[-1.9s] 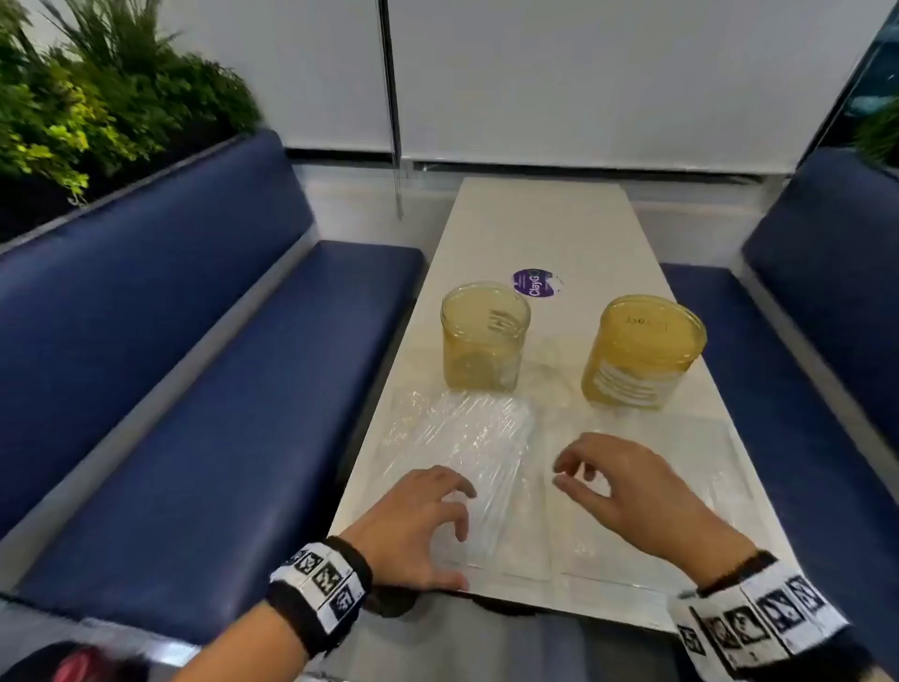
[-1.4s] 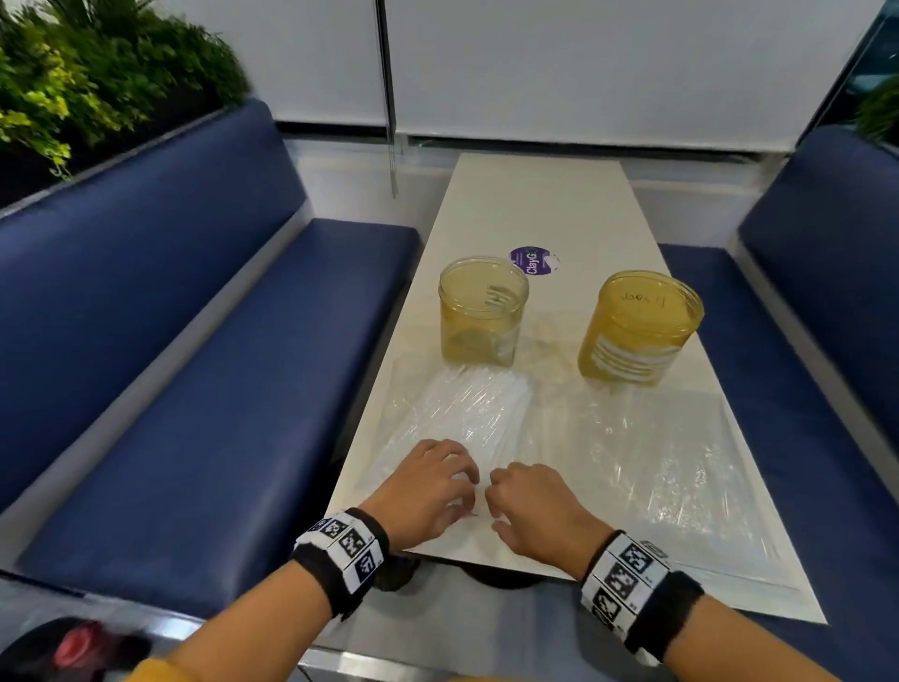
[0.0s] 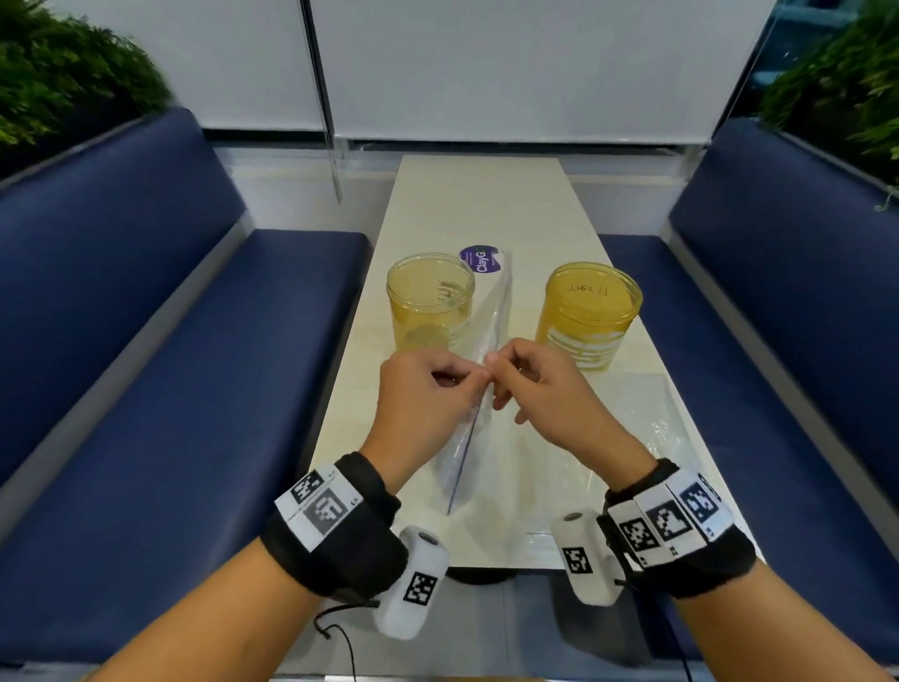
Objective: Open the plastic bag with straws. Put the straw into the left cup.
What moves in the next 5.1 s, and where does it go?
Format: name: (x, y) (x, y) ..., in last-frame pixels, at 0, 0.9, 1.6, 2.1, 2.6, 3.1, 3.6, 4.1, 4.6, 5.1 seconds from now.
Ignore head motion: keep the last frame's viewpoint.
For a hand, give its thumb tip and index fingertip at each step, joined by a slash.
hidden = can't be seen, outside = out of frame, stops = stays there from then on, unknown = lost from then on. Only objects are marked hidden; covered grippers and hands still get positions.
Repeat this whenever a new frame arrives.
clear zip plastic bag: (475, 401) (494, 381) (519, 386) (518, 401) (530, 410) (507, 420) (486, 406) (445, 426) (423, 419) (467, 381)
bunch of wrapped straws: hidden hidden hidden hidden (518, 338) (483, 279) (483, 231) (443, 142) (434, 282) (437, 270)
left hand: (485, 364)/(489, 374) (452, 340)/(458, 300) (472, 354)/(463, 294) (502, 360)/(487, 297) (557, 359)/(515, 312) (503, 299)/(501, 299) (498, 338)/(451, 283) (411, 375)/(398, 316) (381, 351)/(396, 283) (432, 317)/(428, 260)
right hand: (489, 357)/(491, 379) (572, 333)/(554, 316) (576, 305)/(589, 309) (524, 389)/(519, 371) (519, 310)/(506, 306) (455, 290)/(473, 300) (462, 159)/(460, 192) (426, 81)/(422, 96) (411, 251)/(442, 232) (443, 218)/(453, 236)

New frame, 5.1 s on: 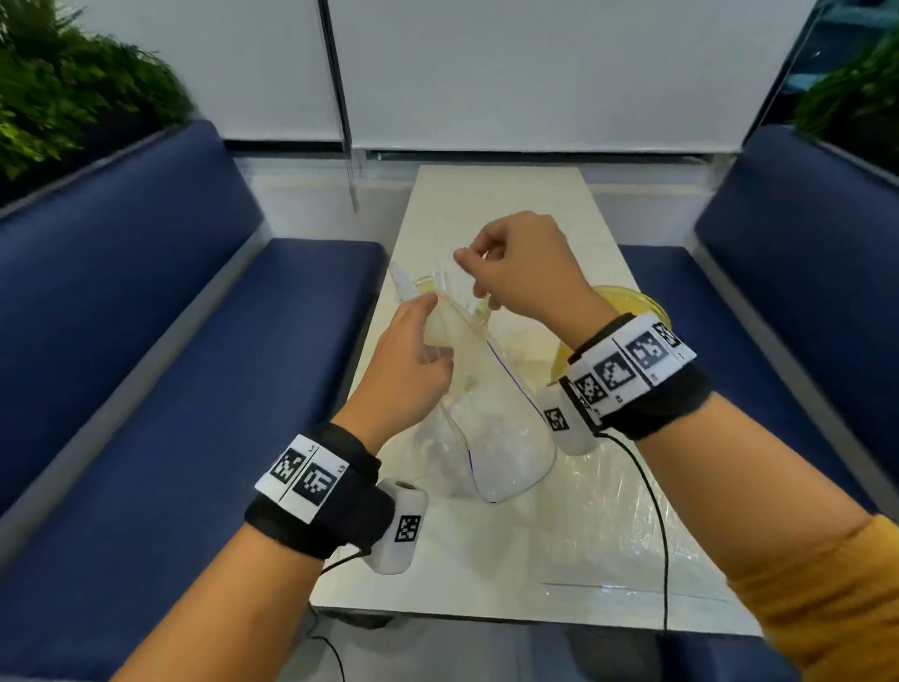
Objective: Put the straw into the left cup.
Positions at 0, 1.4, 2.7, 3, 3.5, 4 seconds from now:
clear zip plastic bag: (480, 419) (518, 472) (471, 455) (455, 446) (455, 432) (469, 403)
bunch of wrapped straws: hidden (516, 366) (479, 156) (442, 259) (441, 296) hidden
left hand: (444, 355)/(440, 292) (529, 372)/(506, 366) (458, 378)/(434, 338) (426, 378)/(416, 330) (423, 359)/(415, 321) (431, 333)/(414, 299)
right hand: (457, 251)/(467, 269) (527, 348)/(517, 333) (465, 90)/(459, 129) (420, 233)/(423, 249) (426, 268)/(426, 260) (556, 396)/(516, 347)

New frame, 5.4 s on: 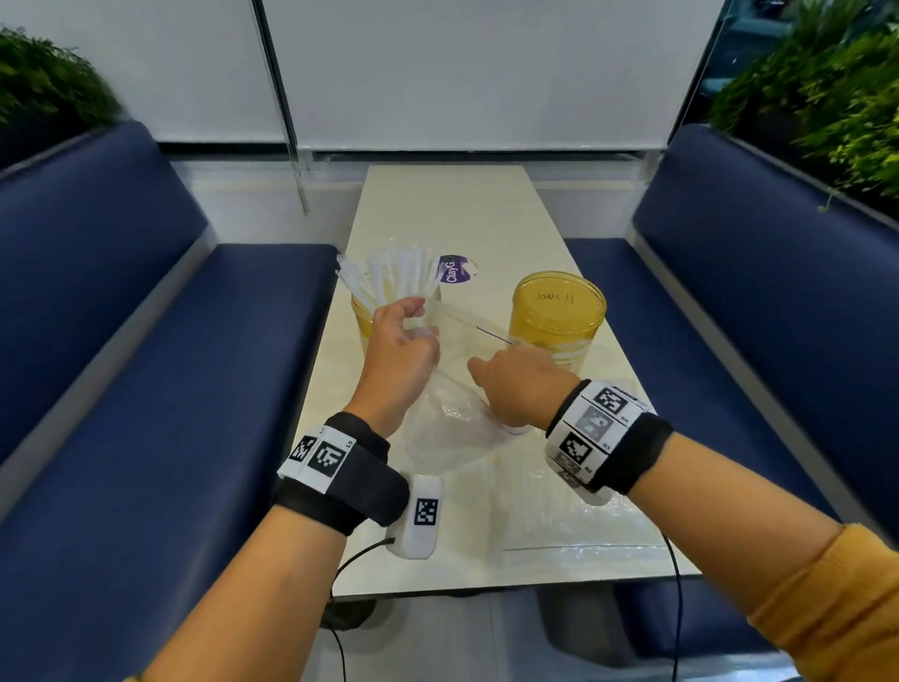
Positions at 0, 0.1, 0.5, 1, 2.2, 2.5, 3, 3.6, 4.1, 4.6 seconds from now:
clear zip plastic bag: (457, 408) (456, 409) (467, 408) (466, 412) (437, 420) (422, 412) (421, 405) (437, 417) (453, 417) (461, 427)
bunch of wrapped straws: hidden hidden hidden (450, 323) (385, 130) (384, 241) (377, 285) hidden hidden hidden
left hand: (426, 343)/(425, 297) (424, 347)/(426, 300) (447, 362)/(434, 309) (472, 331)/(442, 314) (425, 366)/(380, 327) (378, 361)/(355, 317) (378, 354)/(362, 310) (409, 362)/(414, 299) (428, 366)/(445, 310) (475, 383)/(450, 322)
right hand: (490, 387)/(484, 373) (493, 388)/(485, 379) (498, 367)/(489, 363) (464, 284)/(449, 279) (374, 108)/(400, 145) (370, 242)/(401, 256) (373, 240)/(378, 207) (430, 348)/(461, 354) (469, 413)/(487, 396) (473, 359)/(472, 350)

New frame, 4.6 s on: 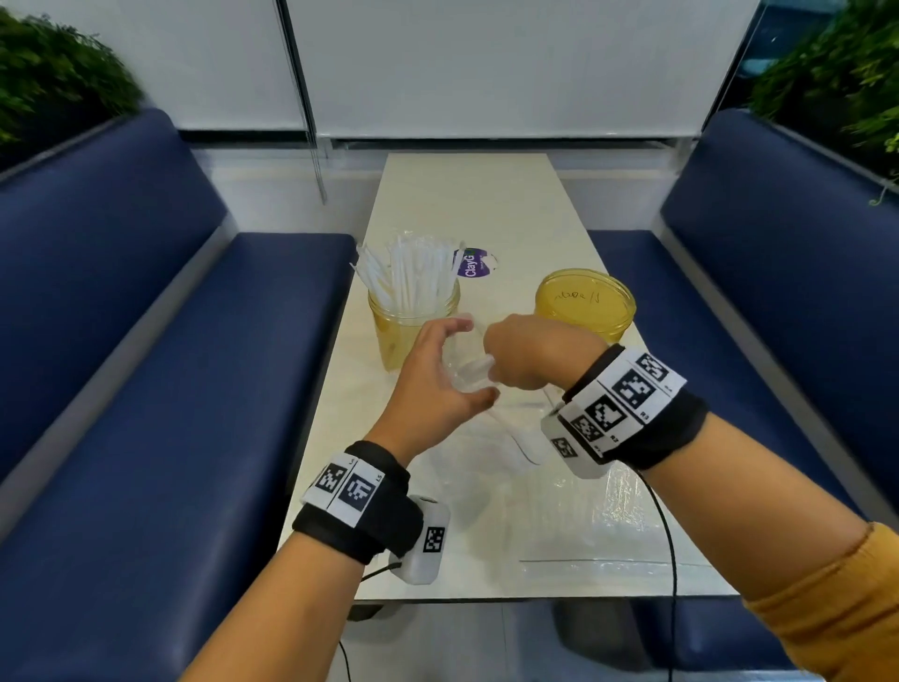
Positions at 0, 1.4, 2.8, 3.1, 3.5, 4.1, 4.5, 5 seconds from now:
clear zip plastic bag: (480, 436) (458, 420) (454, 405) (465, 418) (466, 420) (476, 433) (474, 427) (464, 432)
bunch of wrapped straws: (471, 368) (420, 131) hidden hidden hidden hidden hidden hidden
bunch of wrapped straws: hidden hidden hidden hidden hidden (470, 384) (450, 341) (405, 288)
left hand: (496, 390)/(471, 324) (442, 347)/(415, 321) (414, 357)/(406, 307) (432, 353)/(420, 299) (442, 364)/(435, 314) (451, 382)/(448, 322) (476, 348)/(446, 332) (426, 325)/(419, 296)
right hand: (494, 363)/(493, 353) (400, 88)/(440, 128) (416, 245)/(445, 262) (449, 388)/(492, 377) (471, 421)/(516, 415) (482, 376)/(493, 362) (451, 322)/(453, 305) (378, 300)/(414, 310)

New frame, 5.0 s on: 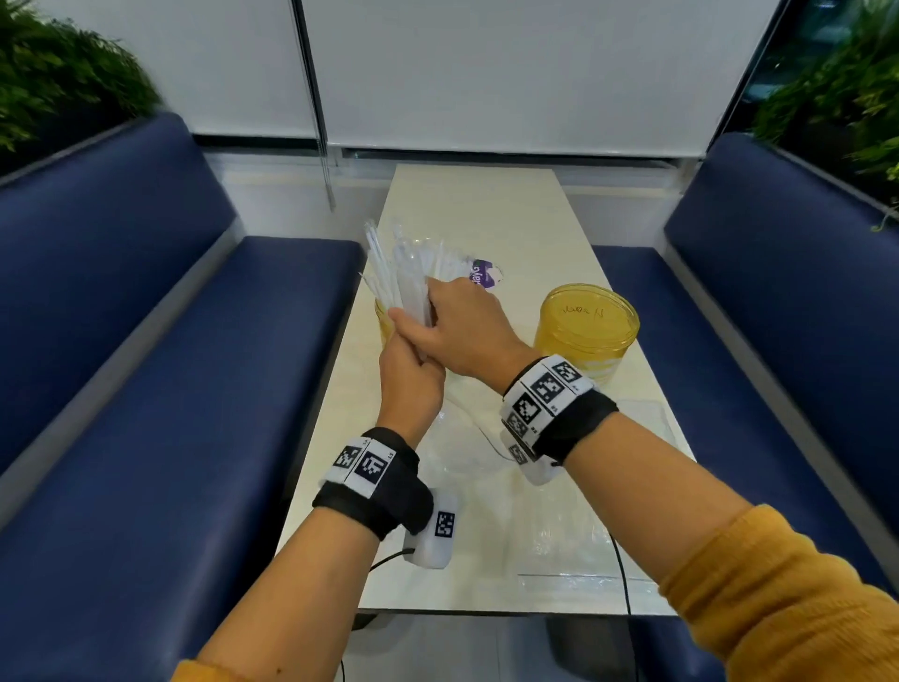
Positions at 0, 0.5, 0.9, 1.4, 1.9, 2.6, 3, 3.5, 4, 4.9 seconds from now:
clear zip plastic bag: (466, 443) (465, 430) (456, 432) (459, 431) (458, 427) (465, 424) (461, 429) (464, 436) (473, 441) (463, 437)
bunch of wrapped straws: (413, 298) (438, 156) (423, 228) (426, 268) hidden hidden hidden hidden hidden hidden
bunch of wrapped straws: hidden hidden hidden hidden hidden hidden hidden hidden (468, 374) (419, 303)
left hand: (432, 335)/(426, 306) (457, 356)/(423, 328) (442, 357)/(412, 331) (445, 357)/(417, 329) (440, 358)/(415, 330) (434, 366)/(429, 324) (440, 371)/(445, 313) (443, 394)/(464, 334) (509, 405)/(474, 349) (455, 341)/(439, 331)
right hand: (387, 309)/(421, 319) (421, 74)/(446, 124) (410, 198)/(429, 215) (406, 248)/(437, 181) (386, 200)/(392, 183) (406, 239)/(410, 232) (451, 340)/(474, 366) (504, 449)/(507, 417) (492, 362)/(485, 349) (398, 292)/(430, 312)

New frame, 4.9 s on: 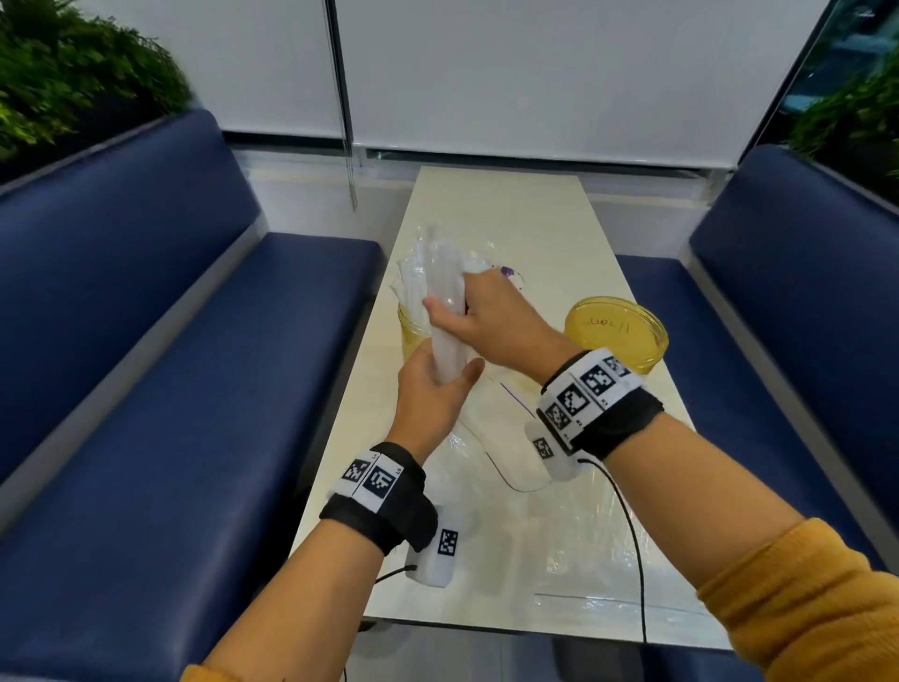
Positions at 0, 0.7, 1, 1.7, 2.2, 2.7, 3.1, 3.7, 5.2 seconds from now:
clear zip plastic bag: (485, 450) (491, 443) (478, 441) (478, 442) (484, 443) (482, 458) (451, 440) (489, 461) (460, 461)
bunch of wrapped straws: (447, 312) (449, 205) (448, 274) hidden hidden hidden hidden hidden hidden
bunch of wrapped straws: hidden hidden hidden hidden hidden hidden hidden (488, 403) (445, 205)
left hand: (481, 352)/(464, 340) (476, 368)/(451, 338) (462, 369)/(441, 339) (458, 363)/(442, 336) (452, 395)/(463, 335) (472, 427)/(511, 358) (481, 446)/(542, 390) (466, 418)/(494, 361) (459, 153)/(460, 165)
right hand: (427, 300)/(458, 322) (441, 164)/(457, 172) (432, 266)/(462, 277) (429, 217)/(437, 195) (439, 239)/(447, 235) (481, 437)/(488, 427) unknown

